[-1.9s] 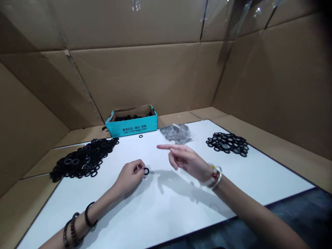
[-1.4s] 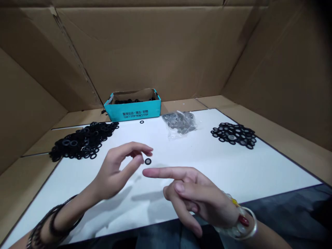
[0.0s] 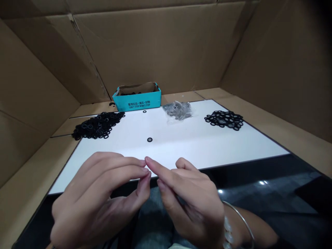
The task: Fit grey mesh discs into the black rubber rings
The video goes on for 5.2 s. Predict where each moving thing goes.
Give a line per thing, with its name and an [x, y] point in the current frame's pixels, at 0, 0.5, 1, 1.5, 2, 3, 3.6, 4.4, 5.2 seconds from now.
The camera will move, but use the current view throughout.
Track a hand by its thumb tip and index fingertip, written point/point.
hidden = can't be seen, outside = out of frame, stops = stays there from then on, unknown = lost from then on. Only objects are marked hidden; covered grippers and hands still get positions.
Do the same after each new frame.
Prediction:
left hand: [138, 170]/[146, 171] [138, 182]/[147, 175] [136, 184]/[142, 177] [130, 189]/[141, 180] [138, 178]/[144, 174] [136, 162]/[135, 162] [137, 160]/[131, 166] [129, 157]/[119, 170] [144, 168]/[146, 164]
right hand: [163, 183]/[146, 158] [162, 186]/[144, 161] [161, 188]/[144, 161] [160, 186]/[143, 161] [162, 185]/[145, 159] [158, 185]/[142, 157] [158, 186]/[143, 159] [156, 167]/[146, 172] [163, 161]/[138, 163]

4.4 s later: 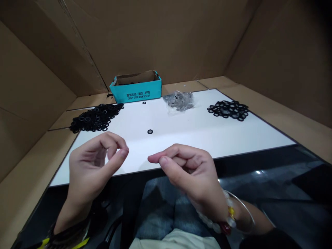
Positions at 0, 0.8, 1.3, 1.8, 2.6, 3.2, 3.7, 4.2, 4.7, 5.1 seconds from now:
black rubber ring with grey mesh: [150, 131] [150, 131] [150, 131] [150, 131] [150, 131] [150, 131] [150, 131] [146, 105] [148, 105] [149, 107]
left hand: [127, 149]/[116, 163] [144, 161]/[145, 156] [144, 161]/[147, 157] [142, 169]/[148, 167] [139, 164]/[144, 164] [135, 156]/[122, 170] [148, 133]/[147, 127] [149, 130]/[151, 127] [150, 131]/[148, 120] [152, 132]/[146, 121]
right hand: [157, 159]/[145, 165] [165, 152]/[137, 156] [164, 153]/[138, 159] [150, 163]/[145, 175] [157, 163]/[137, 168] [171, 163]/[166, 172] [210, 130]/[216, 140] [157, 118]/[157, 124] [152, 124]/[153, 134] [152, 129]/[154, 133]

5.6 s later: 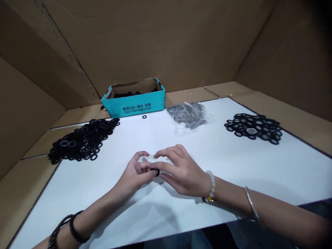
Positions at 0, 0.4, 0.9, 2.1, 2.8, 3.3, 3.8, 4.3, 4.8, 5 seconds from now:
black rubber ring: hidden hidden hidden hidden [145, 152] [159, 156] [161, 160] [161, 161] [162, 161] [164, 163]
grey mesh disc: hidden hidden hidden hidden [165, 146] [161, 157] [162, 158] [161, 160] [162, 161] [164, 163]
left hand: [158, 171]/[148, 157] [158, 169]/[149, 156] [103, 137]/[101, 135] [82, 139]/[82, 139] [146, 150]/[141, 153] [158, 157]/[155, 159] [161, 161]/[161, 164] [158, 162]/[159, 166] [158, 163]/[159, 166] [161, 164]/[161, 167]
right hand: [162, 172]/[152, 165] [158, 170]/[162, 166] [243, 126]/[244, 125] [190, 125]/[183, 126] [165, 144]/[168, 146] [161, 159]/[162, 154] [160, 158]/[162, 162] [163, 163]/[165, 164] [165, 164]/[165, 166] [164, 166]/[165, 168]

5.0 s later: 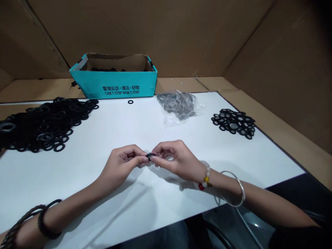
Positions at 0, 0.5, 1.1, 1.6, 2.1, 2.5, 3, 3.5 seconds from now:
black rubber ring: [150, 156] [148, 154] [148, 152] [147, 154] [147, 157] [140, 146] [145, 153] [145, 155]
grey mesh disc: [150, 156] [148, 156] [149, 151] [147, 155] [147, 158] [140, 146] [145, 154] [145, 156]
left hand: [147, 157]/[147, 160] [150, 155]/[148, 157] [149, 154]/[148, 158] [151, 157]/[148, 158] [153, 161]/[151, 162] [142, 146]/[138, 149] [148, 155]/[147, 156] [147, 157]/[146, 159]
right hand: [151, 160]/[152, 162] [146, 165]/[154, 162] [152, 155]/[154, 160] [151, 154]/[155, 160] [150, 160]/[158, 169] [165, 142]/[168, 154] [148, 157]/[156, 165] [148, 158]/[149, 156]

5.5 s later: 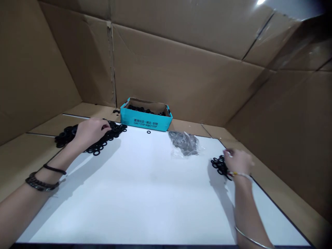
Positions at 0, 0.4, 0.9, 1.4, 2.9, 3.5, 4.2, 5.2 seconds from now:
black rubber ring: hidden [150, 161] [150, 166] [151, 166] [155, 171] [156, 173] [155, 176] [155, 175]
grey mesh disc: hidden hidden hidden [160, 165] [155, 172] [156, 174] stops
left hand: [112, 129]/[111, 131] [152, 161]/[148, 165] [153, 166]/[149, 169] [153, 166]/[149, 169] [153, 172]/[152, 174] [155, 174]/[154, 175] [155, 178]/[154, 181] [155, 177]/[154, 180]
right hand: [221, 151]/[222, 152] [184, 153]/[183, 153] [185, 152]/[184, 153] [163, 161]/[165, 163] [158, 172]/[158, 175] [157, 174]/[161, 180] [158, 176]/[160, 182] [159, 177]/[160, 183]

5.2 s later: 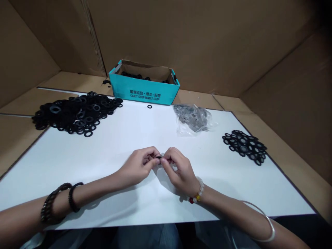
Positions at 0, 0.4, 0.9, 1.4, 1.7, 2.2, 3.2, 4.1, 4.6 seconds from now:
black rubber ring: [159, 158] [159, 158] [159, 157] [157, 156] [157, 159] [166, 148] hidden hidden hidden
grey mesh disc: [159, 157] [159, 159] [159, 157] [157, 157] [157, 160] [166, 148] hidden hidden hidden
black rubber ring: hidden hidden hidden hidden hidden hidden [156, 134] [156, 146] [161, 149]
left hand: [159, 159]/[158, 162] [160, 159]/[159, 161] [160, 158]/[158, 159] [159, 157]/[157, 158] [160, 160]/[158, 162] [158, 150]/[158, 147] [153, 134]/[157, 136] [159, 142]/[155, 149] [162, 146]/[156, 149]
right hand: [164, 160]/[165, 167] [163, 159]/[166, 166] [162, 161]/[168, 171] [162, 160]/[161, 163] [163, 162]/[156, 153] [171, 147]/[173, 142] [203, 124]/[199, 125] [198, 127]/[194, 127] [165, 151]/[166, 147]

